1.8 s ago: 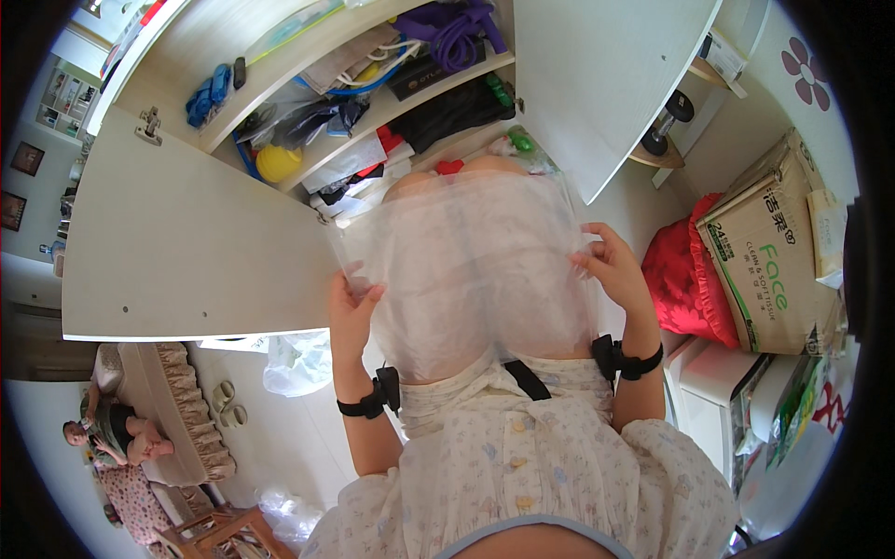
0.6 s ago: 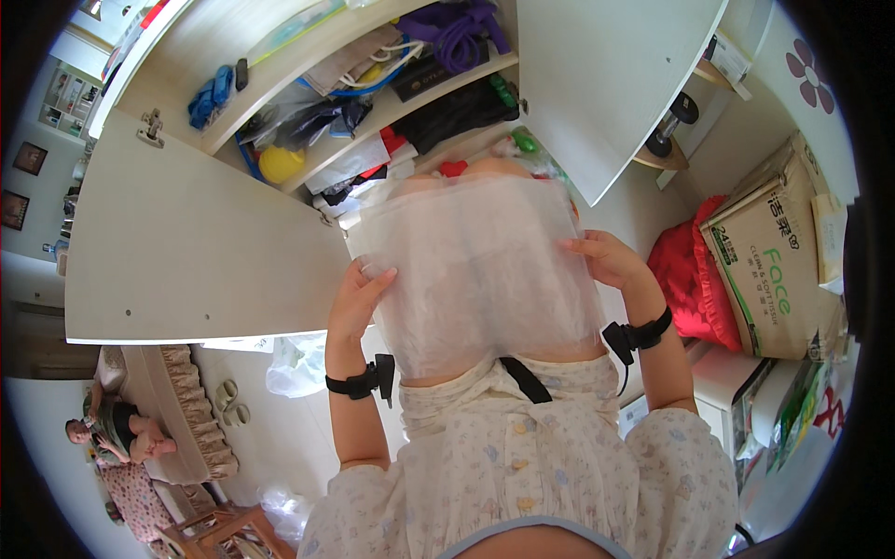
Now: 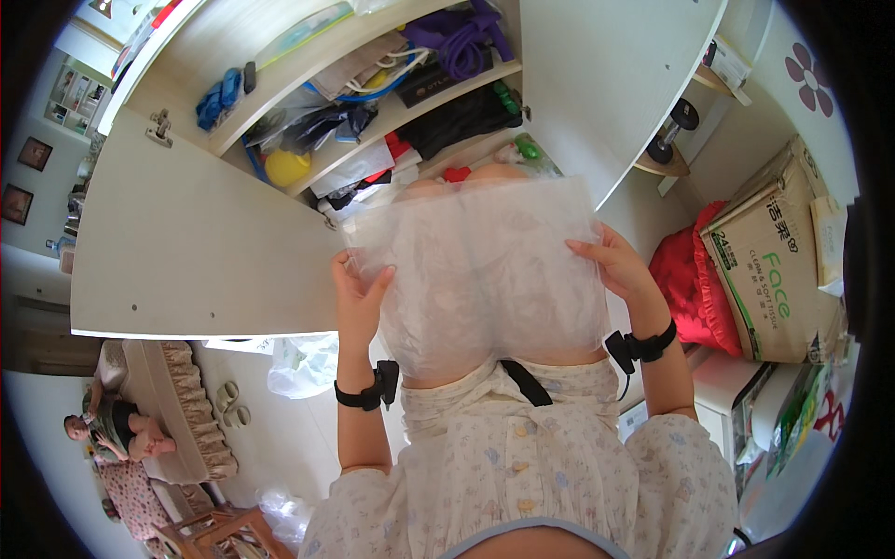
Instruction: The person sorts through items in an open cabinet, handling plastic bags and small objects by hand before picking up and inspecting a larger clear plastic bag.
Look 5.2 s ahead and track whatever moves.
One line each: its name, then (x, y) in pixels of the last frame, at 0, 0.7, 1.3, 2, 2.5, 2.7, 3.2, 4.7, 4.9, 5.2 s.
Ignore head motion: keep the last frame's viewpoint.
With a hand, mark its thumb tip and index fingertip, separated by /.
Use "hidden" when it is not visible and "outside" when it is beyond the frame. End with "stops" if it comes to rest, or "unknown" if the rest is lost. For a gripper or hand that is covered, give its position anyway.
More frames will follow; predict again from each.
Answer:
translucent plastic zip bags: (478, 273) (481, 275) (462, 192) (456, 224) (455, 223) (445, 239) (474, 248) (446, 251) stops
left hand: (391, 267)/(364, 245) (388, 268)/(374, 241) (312, 257)/(271, 231) (340, 276)/(332, 269) (323, 277)/(305, 253) (310, 266)/(295, 245) (407, 287)/(385, 252) (488, 266)/(493, 259) (482, 262)/(486, 239) (489, 262)/(489, 236)
right hand: (575, 241)/(563, 219) (577, 245)/(570, 224) (609, 210)/(614, 177) (596, 226)/(596, 201) (596, 224)/(599, 197) (593, 218)/(592, 187) (541, 215)/(537, 192) (508, 286)/(501, 231) (508, 283)/(495, 242) (521, 258)/(503, 253)

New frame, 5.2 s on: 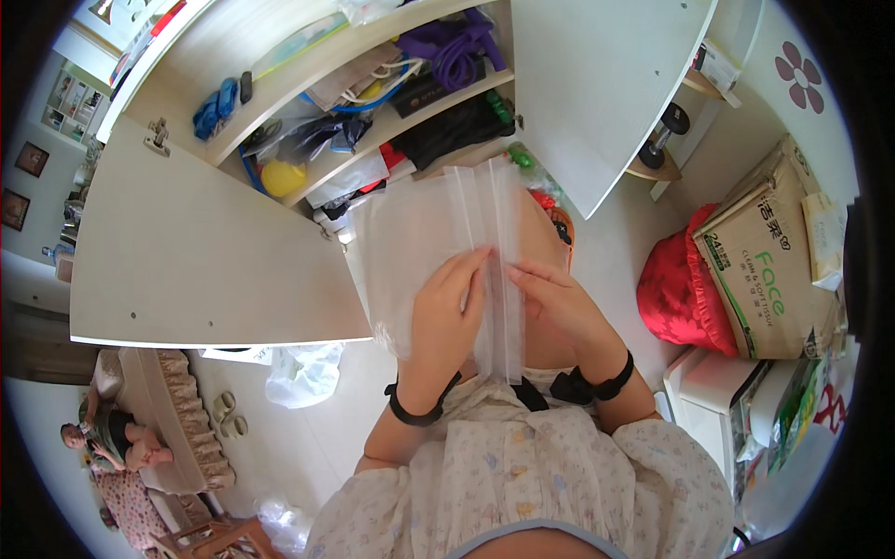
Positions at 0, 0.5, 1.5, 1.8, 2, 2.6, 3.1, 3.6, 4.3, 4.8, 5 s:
translucent plastic zip bags: (438, 263) (439, 260) (446, 263) (446, 265) (449, 265) (462, 268) (483, 282) (492, 273) (489, 273) (489, 279) (486, 286)
left hand: (483, 269)/(482, 244) (495, 269)/(480, 244) (489, 281)/(460, 227) (500, 275)/(485, 235) (501, 275)/(499, 241) (505, 288)/(503, 246) (471, 229)/(472, 208) (488, 217)/(492, 202) (465, 206)/(472, 195) (473, 210)/(481, 197) (478, 223)/(484, 209)
right hand: (514, 265)/(496, 261) (500, 301)/(482, 273) (512, 280)/(497, 265) (509, 286)/(499, 262) (512, 274)/(511, 236) (535, 256)/(525, 250) (541, 278)/(530, 273) (534, 263)/(527, 263) (544, 272)/(527, 241) (551, 286)/(527, 223) (546, 288)/(527, 232)

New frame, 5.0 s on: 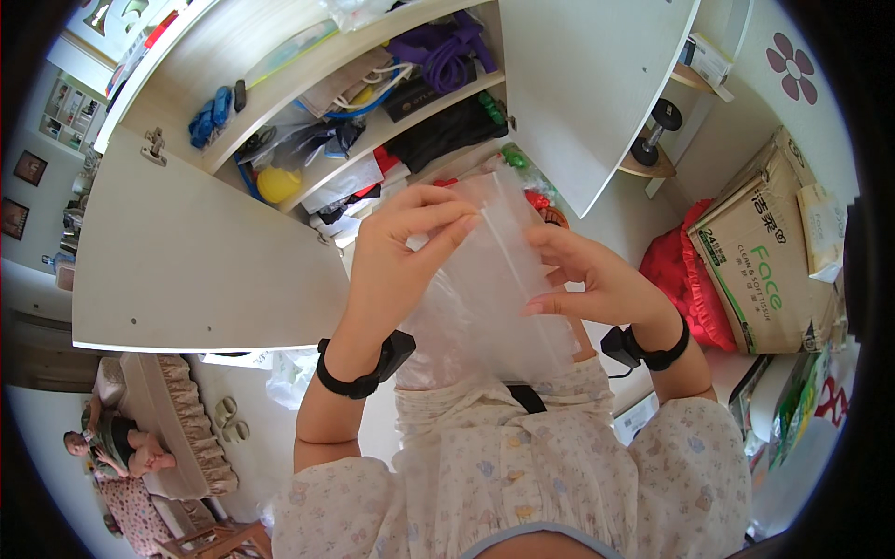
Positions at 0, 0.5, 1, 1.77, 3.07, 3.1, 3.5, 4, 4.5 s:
translucent plastic zip bags: (475, 286) (477, 295) (479, 299) (478, 298) (479, 300) (480, 300) (481, 300) (482, 302) (482, 309)
left hand: (465, 225)/(471, 211) (489, 241)/(494, 224) (493, 243)/(498, 228) (489, 247)/(495, 231) (491, 248)/(486, 236) (491, 247)/(487, 234) (489, 235)/(491, 222) (489, 237)/(491, 224) (502, 246)/(499, 222)
right hand: (536, 287)/(515, 232) (527, 267)/(510, 257) (523, 277)/(515, 273) (523, 274)/(513, 261) (530, 279)/(524, 212) (528, 282)/(519, 216) (529, 277)/(523, 259) (525, 286)/(509, 253) (532, 286)/(521, 268)

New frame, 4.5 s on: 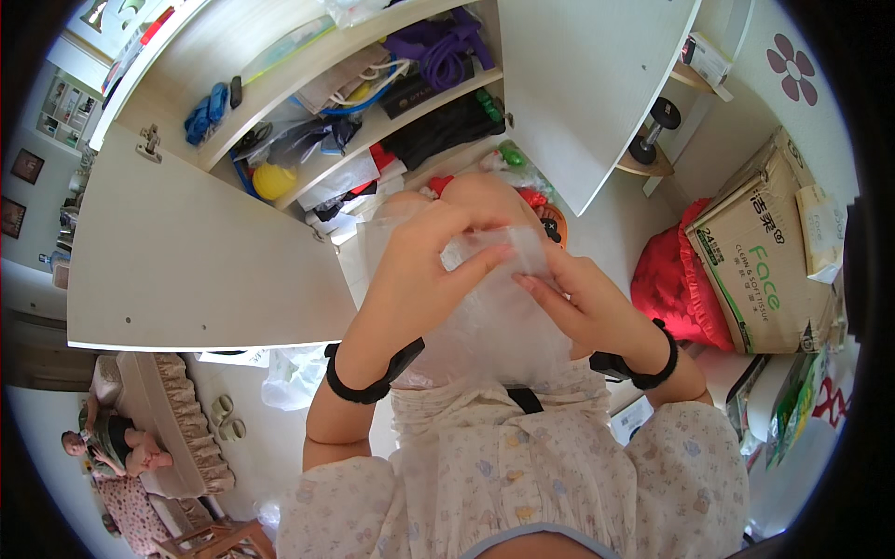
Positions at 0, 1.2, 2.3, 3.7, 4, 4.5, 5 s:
translucent plastic zip bags: (478, 307) (485, 308) (476, 304) (478, 287) (474, 282) (467, 283) (468, 289)
left hand: (499, 243)/(496, 219) (513, 236)/(501, 204) (505, 258)/(512, 236) (370, 269)/(369, 277) (368, 274)/(371, 271) (367, 275)/(361, 269) (371, 279)/(371, 286)
right hand: (530, 284)/(518, 266) (515, 291)/(504, 284) (510, 304)/(499, 289) (559, 251)/(558, 264) stops

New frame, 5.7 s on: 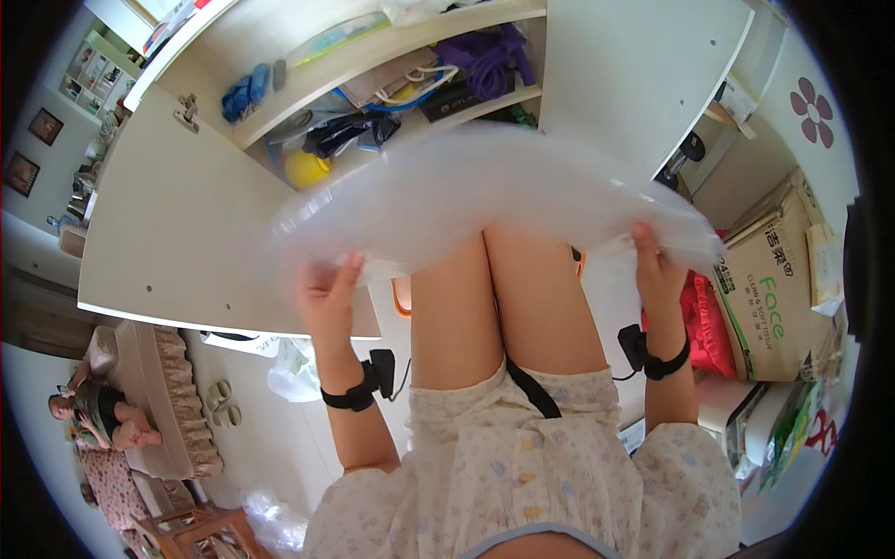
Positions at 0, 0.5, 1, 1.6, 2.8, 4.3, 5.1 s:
translucent plastic zip bags: (487, 189) (495, 207) (545, 229) (547, 238) (544, 307) (543, 260) (566, 237)
left hand: (353, 249)/(339, 237) (387, 252)/(373, 236) (543, 292)/(521, 225) (587, 331)/(583, 265) (449, 307)/(428, 291) (485, 257)/(473, 227) (496, 284)/(490, 249)
right hand: (632, 223)/(632, 217) (622, 222)/(619, 214) (569, 243)/(554, 231) (584, 265)/(571, 253) (602, 330)/(586, 295) (587, 221)/(575, 228) (614, 206)/(606, 209)

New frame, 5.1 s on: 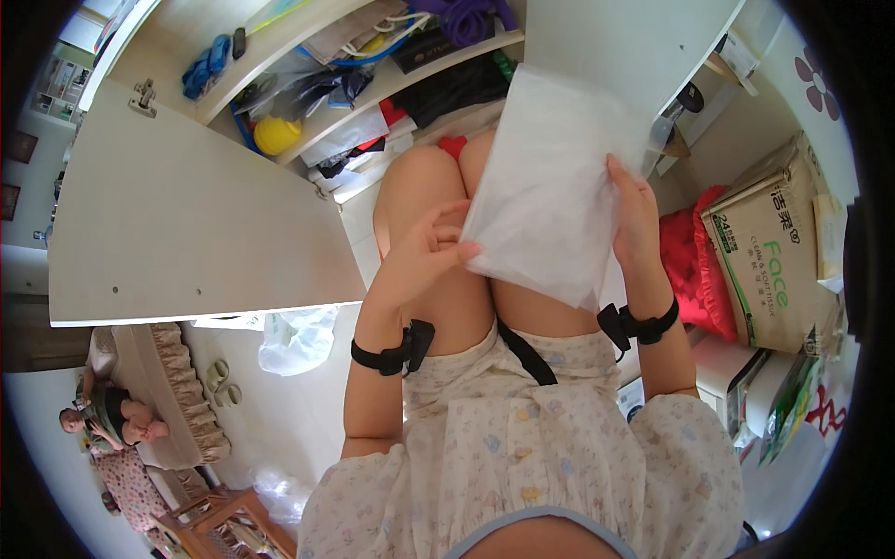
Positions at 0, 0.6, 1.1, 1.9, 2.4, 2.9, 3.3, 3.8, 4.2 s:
translucent plastic zip bags: (557, 189) (561, 179) (564, 182) (567, 186) (557, 195) (559, 195) (563, 199) (574, 192) (563, 184)
left hand: (480, 243)/(472, 204) (491, 224)/(499, 236) (485, 212)/(490, 223) (510, 236)/(511, 248) (488, 244)/(495, 259) (491, 216)/(500, 192) (525, 255)/(541, 201) (523, 238)/(521, 181) (512, 200)/(515, 181)
right hand: (610, 155)/(601, 159) (618, 171)/(601, 160) (618, 175)/(603, 165) (615, 175)/(604, 165) (607, 180)/(592, 176) (605, 182)/(588, 176) (605, 187)/(589, 181) (609, 191)/(603, 176) (612, 188)/(595, 169)

